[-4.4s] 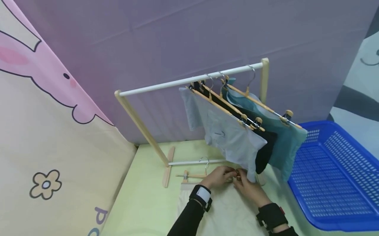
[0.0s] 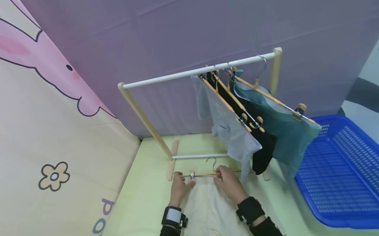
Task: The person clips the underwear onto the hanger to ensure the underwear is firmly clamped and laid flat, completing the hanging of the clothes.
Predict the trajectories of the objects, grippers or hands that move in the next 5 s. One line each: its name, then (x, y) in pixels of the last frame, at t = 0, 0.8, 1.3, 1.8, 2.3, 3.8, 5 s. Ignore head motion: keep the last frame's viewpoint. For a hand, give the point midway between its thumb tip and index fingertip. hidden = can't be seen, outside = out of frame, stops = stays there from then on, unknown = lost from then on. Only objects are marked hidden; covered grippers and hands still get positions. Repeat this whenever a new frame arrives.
cream underwear shorts: (216, 207) (211, 209) (211, 208) (211, 207) (212, 207) (215, 203) (208, 204)
left hand: (190, 178) (189, 177) (193, 178) (192, 178) (190, 175) (168, 165) (160, 127)
right hand: (216, 176) (190, 172) (190, 171) (190, 168) (192, 170) (240, 171) (229, 182)

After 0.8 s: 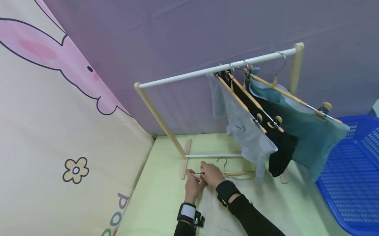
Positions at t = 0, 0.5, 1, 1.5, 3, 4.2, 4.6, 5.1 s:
cream underwear shorts: (224, 210) (224, 209) (224, 208) (225, 208) (228, 204) (221, 205) (210, 204) (219, 156)
wooden clip hanger: (226, 174) (227, 173) (228, 171) (228, 172) (228, 174) (220, 178) (207, 175) (207, 132)
left hand: (201, 176) (206, 178) (205, 178) (202, 175) (181, 164) (173, 126) stops
right hand: (203, 172) (203, 170) (203, 167) (205, 170) (255, 172) (243, 184) (231, 183) (237, 152)

